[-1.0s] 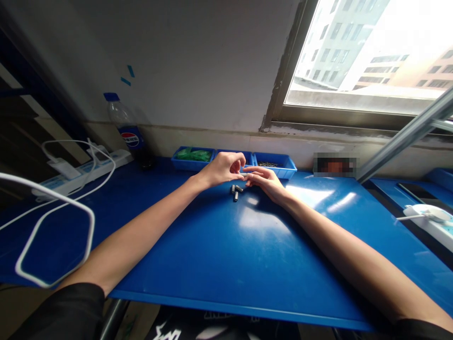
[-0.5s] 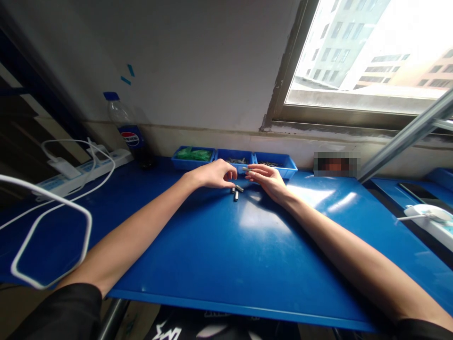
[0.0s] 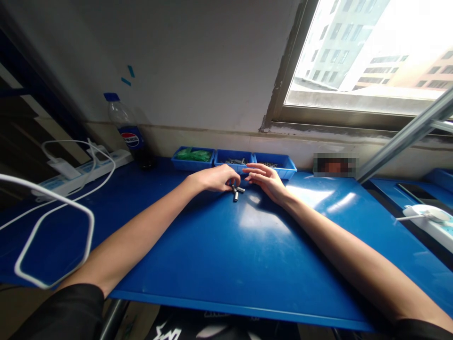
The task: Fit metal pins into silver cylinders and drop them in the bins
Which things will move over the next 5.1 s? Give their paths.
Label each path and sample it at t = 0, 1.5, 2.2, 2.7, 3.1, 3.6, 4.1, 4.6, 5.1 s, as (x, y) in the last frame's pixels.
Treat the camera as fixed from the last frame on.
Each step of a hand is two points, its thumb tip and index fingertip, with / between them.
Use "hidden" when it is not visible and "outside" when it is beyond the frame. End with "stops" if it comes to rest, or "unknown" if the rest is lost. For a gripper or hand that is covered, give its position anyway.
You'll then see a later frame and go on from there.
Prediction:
silver cylinder: (236, 196) (236, 196) (233, 183) (239, 174) (244, 177) hidden hidden hidden hidden
silver cylinder: (241, 190) (241, 190) (241, 190) (241, 190) (241, 190) (242, 188) (243, 174) (242, 168) (244, 174)
left hand: (232, 189)/(237, 189) (241, 193)/(239, 185) (231, 189)/(235, 186) (238, 179)/(244, 172) (245, 181)/(244, 170) (243, 193)/(245, 190) (245, 180)/(243, 175) (244, 173)/(239, 168) (246, 177)/(241, 172)
right hand: (251, 175)/(247, 166) (250, 176)/(248, 164) (253, 173)/(249, 165) (249, 177)/(244, 170) (247, 180)/(243, 175) (252, 176)/(249, 161) (255, 170)/(252, 166) (254, 170)/(250, 168) (249, 178)/(244, 171)

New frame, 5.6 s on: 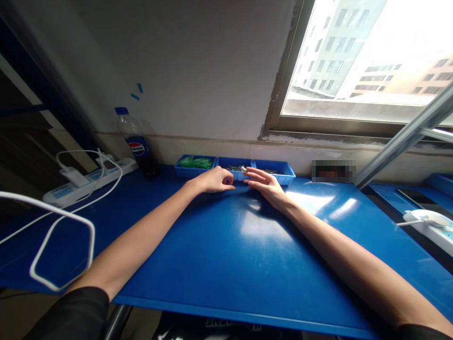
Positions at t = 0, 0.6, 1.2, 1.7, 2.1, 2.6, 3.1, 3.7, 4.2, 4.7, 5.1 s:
silver cylinder: hidden hidden (254, 185) (254, 185) (254, 185) (254, 185) (248, 181) (248, 168) hidden hidden hidden
left hand: (236, 191)/(230, 189) (235, 196)/(228, 197) (227, 193)/(217, 203) (230, 192)/(220, 202) (230, 193)/(220, 202) (226, 181)/(233, 170) (225, 183)/(233, 171) (225, 183)/(234, 172) (230, 189)/(233, 189) stops
right hand: (250, 184)/(247, 170) (248, 180)/(260, 192) (246, 193)/(251, 203) (243, 193)/(250, 202) (243, 193)/(250, 203) (258, 187)/(261, 190) (249, 183)/(249, 186) (253, 177)/(254, 167) (249, 190)/(258, 200) stops

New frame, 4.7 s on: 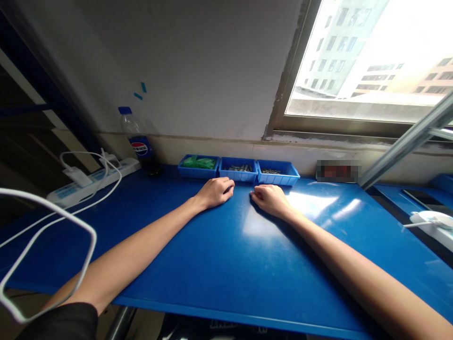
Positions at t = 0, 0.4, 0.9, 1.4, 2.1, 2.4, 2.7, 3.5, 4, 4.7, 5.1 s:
pile of silver cylinders: (240, 168) (240, 168) (240, 168) (242, 171) (242, 175) (245, 181) (247, 186) (249, 197) stops
left hand: (233, 189)/(233, 191) (232, 190)/(234, 190) (227, 176)/(235, 169) (228, 178)/(230, 182) (252, 193)/(246, 188) (250, 192)/(242, 190) (249, 194)/(240, 194) (248, 199)/(250, 185) (243, 201)/(247, 189) (250, 209)/(255, 193) (260, 206)/(262, 190)
right hand: (253, 194)/(259, 201) (252, 193)/(259, 201) (251, 192)/(257, 199) (252, 183)/(256, 178) (253, 180)/(260, 179) (254, 185)/(262, 185) (254, 187)/(262, 186) (259, 185)/(265, 188) (249, 163)/(259, 164) (266, 181)/(266, 182) (268, 189)/(268, 189)

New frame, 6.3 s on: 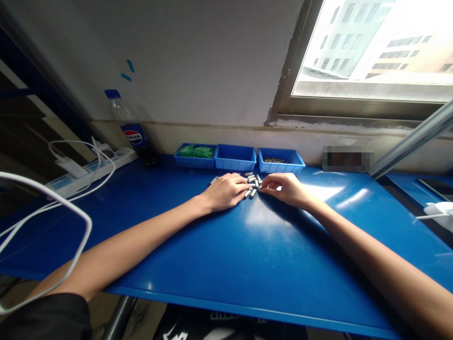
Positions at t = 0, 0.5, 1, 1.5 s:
blue plastic bin of metal pins: (281, 161) (281, 161) (285, 157) (241, 160)
left hand: (247, 193)/(251, 190) (245, 188)/(242, 190) (252, 186)/(251, 183) (236, 162)/(229, 146)
right hand: (261, 190)/(264, 190) (275, 173)/(276, 166) (276, 166)/(276, 165) (259, 165)/(254, 157)

